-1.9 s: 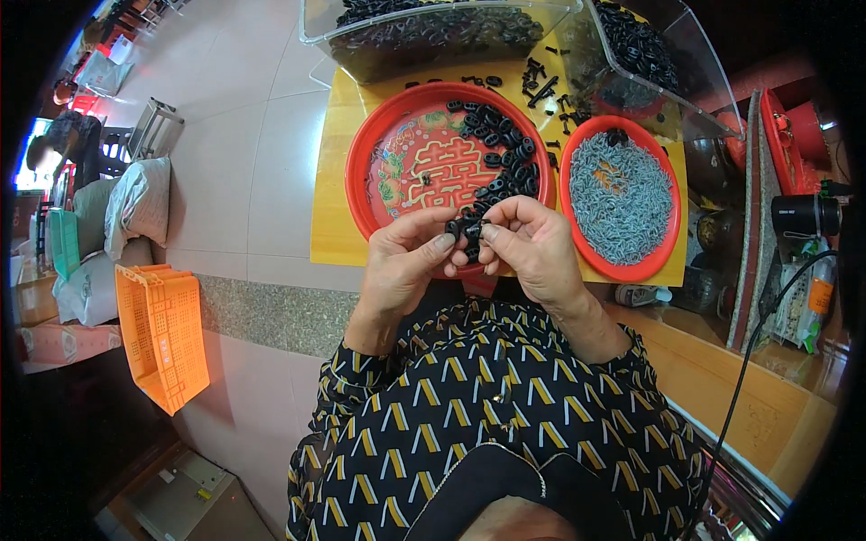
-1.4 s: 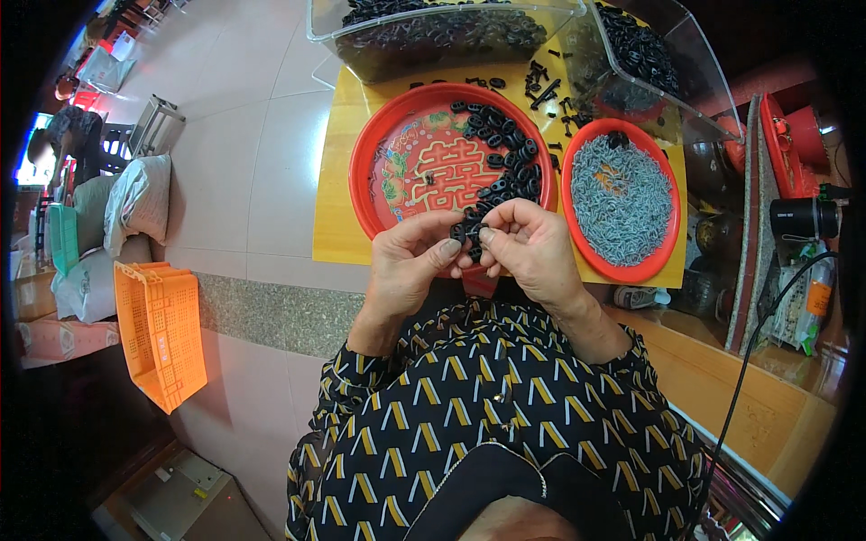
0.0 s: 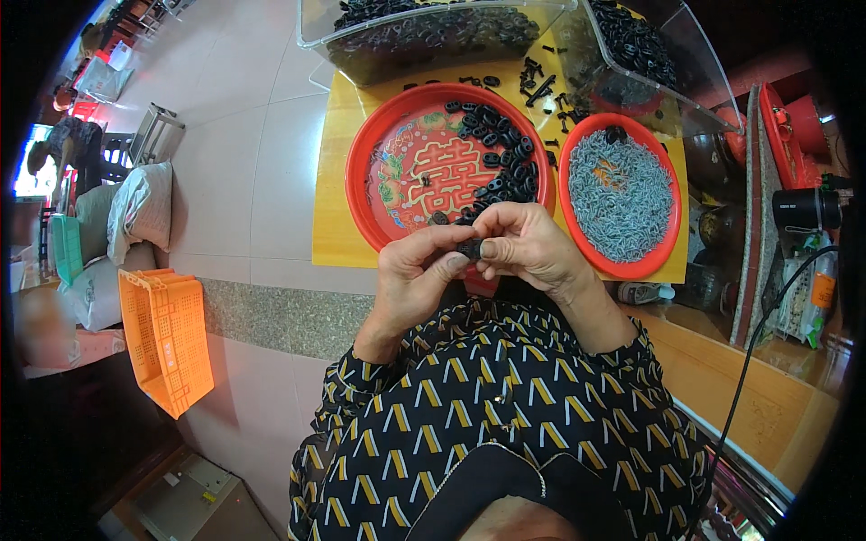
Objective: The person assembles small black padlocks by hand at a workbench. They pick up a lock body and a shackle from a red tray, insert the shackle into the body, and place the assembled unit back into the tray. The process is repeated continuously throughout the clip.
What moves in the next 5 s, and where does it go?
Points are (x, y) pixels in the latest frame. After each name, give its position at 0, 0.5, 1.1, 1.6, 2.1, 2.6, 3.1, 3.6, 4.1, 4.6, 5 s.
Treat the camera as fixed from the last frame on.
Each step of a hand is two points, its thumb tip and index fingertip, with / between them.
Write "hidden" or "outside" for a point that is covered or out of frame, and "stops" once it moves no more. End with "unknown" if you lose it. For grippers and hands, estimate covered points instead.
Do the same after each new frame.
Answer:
black oval lock body: (471, 249) (476, 251) (458, 238) (453, 242) (462, 235) (476, 223) hidden hidden hidden hidden hidden
left hand: (464, 255)/(469, 231) (472, 259)/(478, 237) (452, 247)/(453, 215) (447, 252)/(451, 222) (455, 244)/(457, 215) (462, 255)/(461, 221) (444, 265)/(447, 244) (424, 188)/(421, 181) (423, 189)/(424, 177) (417, 181)/(421, 173) (416, 180)/(423, 171)
right hand: (484, 246)/(476, 235) (489, 250)/(482, 241) (485, 225)/(476, 229) (468, 235)/(462, 236) (478, 221)/(470, 225) (485, 224)/(489, 230) (596, 114)/(599, 102) (528, 169)/(529, 158) (499, 149)/(494, 143) (497, 158)/(498, 151) (488, 158)/(483, 150)

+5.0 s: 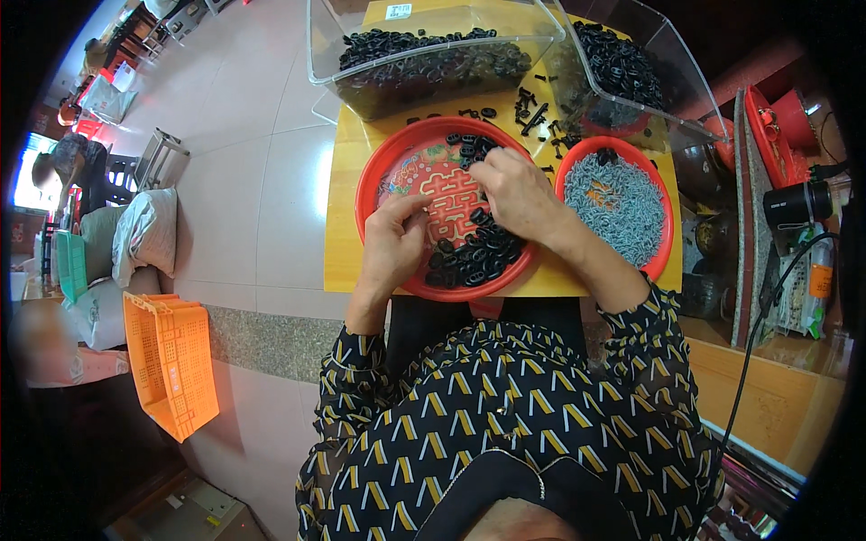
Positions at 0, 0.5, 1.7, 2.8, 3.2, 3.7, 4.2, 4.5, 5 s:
small black shackle: hidden hidden (530, 262) (481, 222) (462, 208) (471, 249) stops
tiny metal spring: hidden hidden hidden (428, 206) (428, 218) (463, 241) (465, 244) (466, 244) (473, 242)
left hand: (422, 210)/(427, 202) (415, 217)/(426, 211) (422, 207)/(417, 197) (422, 206)/(424, 205) (418, 217)/(420, 214) (452, 242)/(446, 226) (456, 245)/(446, 230) (458, 246)/(446, 234) (467, 246)/(459, 238)
right hand: (488, 187)/(483, 180) (478, 178)/(472, 168) (516, 264)/(515, 259) (437, 205)/(436, 203) (462, 210)/(456, 205) (476, 252)/(477, 241) (476, 254)/(483, 246) (475, 253)/(482, 245) (480, 245)/(486, 242)

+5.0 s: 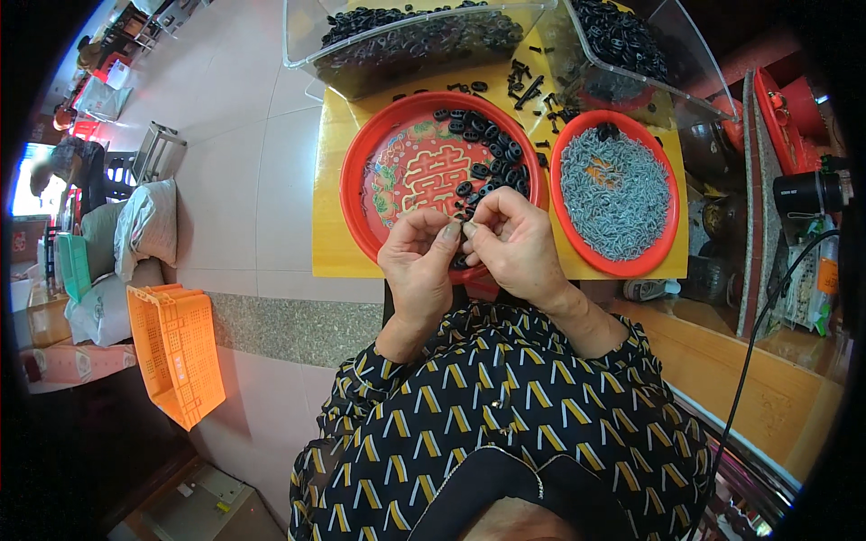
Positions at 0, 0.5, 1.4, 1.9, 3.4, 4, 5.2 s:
small black shackle: (463, 226) (520, 212) (502, 212) (457, 227) (458, 239) hidden hidden
black oval lock body: hidden hidden (459, 203) (444, 228) (443, 242) (449, 251) (445, 241)
left hand: (454, 228)/(445, 219) (387, 183)/(386, 174) (459, 211)/(460, 202) (442, 232)/(442, 219) (447, 252)/(444, 228) (446, 259)/(448, 237) (444, 253)/(440, 227)
right hand: (468, 226)/(474, 223) (531, 209)/(525, 204) (512, 215)/(503, 204) (466, 230)/(457, 218) (462, 240)/(463, 235) (460, 250)/(458, 243) (457, 240)/(453, 243)

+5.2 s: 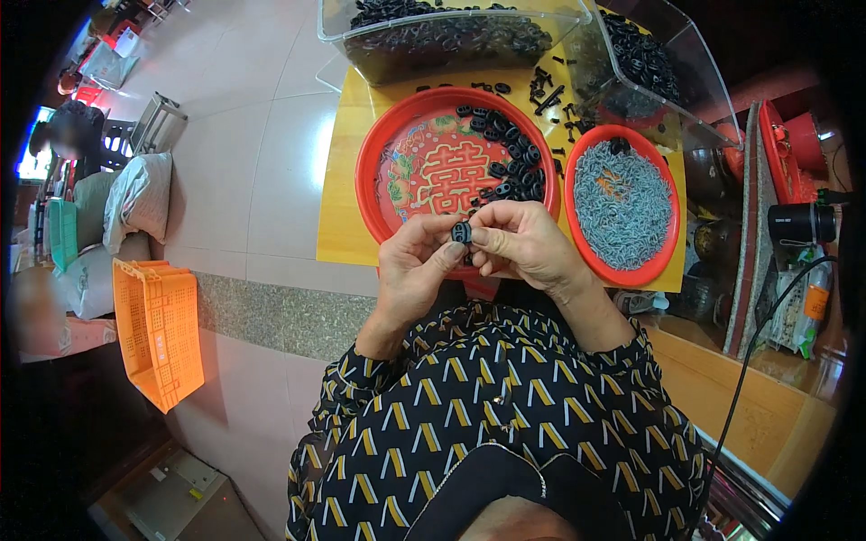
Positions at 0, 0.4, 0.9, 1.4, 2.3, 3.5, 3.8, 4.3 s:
black oval lock body: (461, 234) (591, 102) hidden hidden hidden hidden hidden hidden
tiny metal spring: hidden hidden hidden hidden (431, 183) (447, 201) (436, 192) (457, 213)
left hand: (459, 246)/(457, 220) (439, 245)/(431, 215) (416, 212)/(420, 198) (427, 194)/(427, 183) (424, 182)/(425, 173) (445, 200)/(447, 203) (428, 196)/(433, 201) (446, 208)/(453, 225)
right hand: (475, 234)/(469, 237) (620, 94)/(614, 101) (520, 174)/(520, 167) (496, 193)/(490, 188) (482, 207)/(474, 202) (459, 199)/(460, 196) (465, 182)/(466, 176) (478, 224)/(476, 213)

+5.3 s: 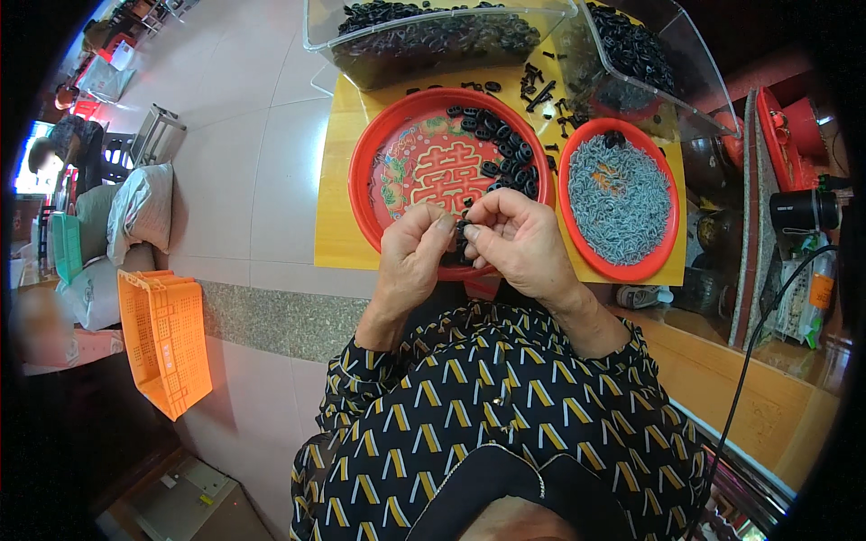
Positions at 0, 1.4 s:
small black shackle: (463, 227) (518, 211)
left hand: (445, 219)/(452, 234) (493, 155)/(503, 145)
right hand: (467, 230)/(468, 223) (530, 208)/(522, 202)

